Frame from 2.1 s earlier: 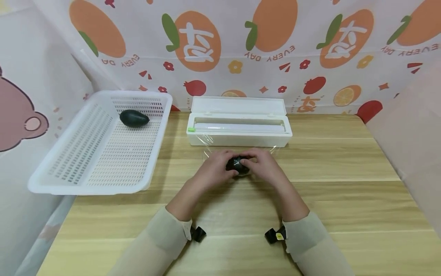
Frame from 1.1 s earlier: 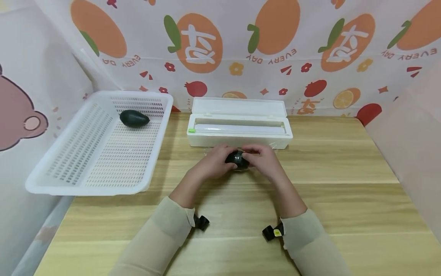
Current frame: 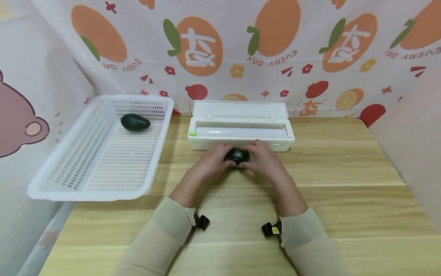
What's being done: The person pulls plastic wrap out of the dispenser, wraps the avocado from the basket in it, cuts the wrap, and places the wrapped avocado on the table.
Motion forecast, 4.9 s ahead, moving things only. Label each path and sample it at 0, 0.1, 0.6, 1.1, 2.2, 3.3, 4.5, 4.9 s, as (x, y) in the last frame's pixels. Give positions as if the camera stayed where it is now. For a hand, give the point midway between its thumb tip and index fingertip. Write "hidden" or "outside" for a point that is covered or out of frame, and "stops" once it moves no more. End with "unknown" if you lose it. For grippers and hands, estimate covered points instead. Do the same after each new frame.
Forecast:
dark green avocado: (237, 156) (237, 156) (237, 155) (238, 155) (237, 155) (235, 158) (230, 159) (229, 161)
clear plastic wrap sheet: (238, 153) (238, 152) (237, 153) (238, 153) (236, 153) (233, 154) (229, 154) (228, 156)
left hand: (225, 156) (224, 155) (223, 155) (225, 155) (222, 152) (190, 131) stops

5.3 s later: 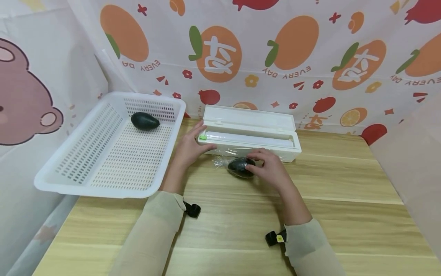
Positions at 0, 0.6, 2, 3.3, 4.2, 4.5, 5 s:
small green slide cutter: (203, 137) (203, 137) (200, 140) (207, 140) (212, 140) stops
right hand: (234, 162) (222, 146) (188, 139) (195, 140) (200, 140) stops

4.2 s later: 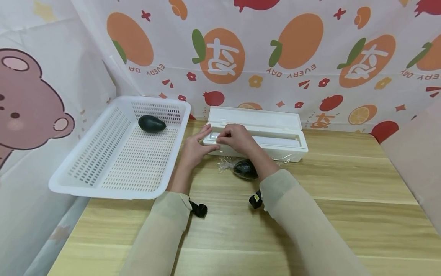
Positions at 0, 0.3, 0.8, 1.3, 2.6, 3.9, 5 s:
small green slide cutter: (217, 141) (217, 140) (219, 141) (222, 141) hidden hidden (298, 146)
right hand: (205, 141) (204, 140) (206, 141) (209, 141) (238, 143) (263, 144) (289, 146)

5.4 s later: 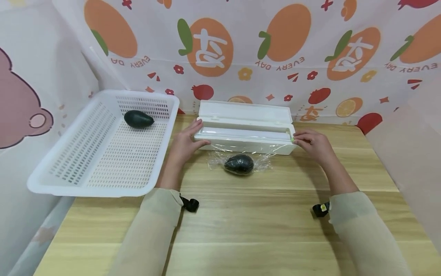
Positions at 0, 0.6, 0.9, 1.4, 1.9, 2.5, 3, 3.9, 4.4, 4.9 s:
clear plastic wrap sheet: (240, 159) (240, 159) (241, 158) (242, 160) (242, 160) (241, 162) (240, 162) (240, 165) (243, 166) (244, 167)
left hand: (196, 132) (195, 132) (195, 131) (196, 133) (198, 139) (204, 147) (211, 156) (224, 160) (230, 165) (228, 166)
right hand: (283, 141) (286, 137) (275, 147) (273, 147) (265, 157) (249, 158) (247, 160) (242, 169) stops

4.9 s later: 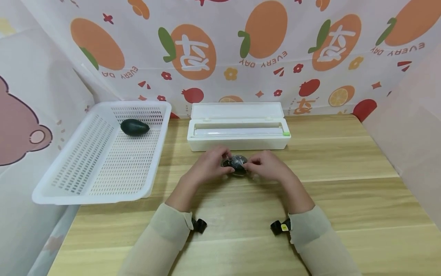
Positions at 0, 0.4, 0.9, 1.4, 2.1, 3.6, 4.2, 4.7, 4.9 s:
dark green avocado: (236, 165) (235, 165) (235, 167) (235, 167) (238, 166) (239, 164) (243, 155) (238, 149) (239, 149)
clear plastic wrap sheet: (237, 165) (237, 166) (237, 167) (236, 168) (238, 168) (239, 167) (243, 160) (239, 152) (240, 152)
left hand: (221, 165) (222, 166) (221, 163) (218, 164) (223, 154) (220, 151) (224, 148) (221, 145) (221, 143)
right hand: (234, 170) (235, 166) (229, 165) (227, 167) (225, 165) (223, 165) (227, 154) (232, 152) (234, 153)

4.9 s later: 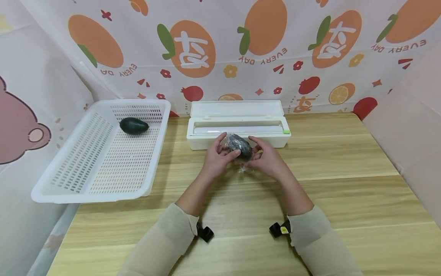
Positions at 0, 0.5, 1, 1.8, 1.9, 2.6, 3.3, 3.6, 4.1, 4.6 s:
dark green avocado: (239, 147) (240, 148) (244, 151) (243, 150) (243, 151) (239, 153) (236, 153) stops
left hand: (221, 141) (223, 142) (226, 143) (228, 147) (229, 148) (229, 148) (228, 154) stops

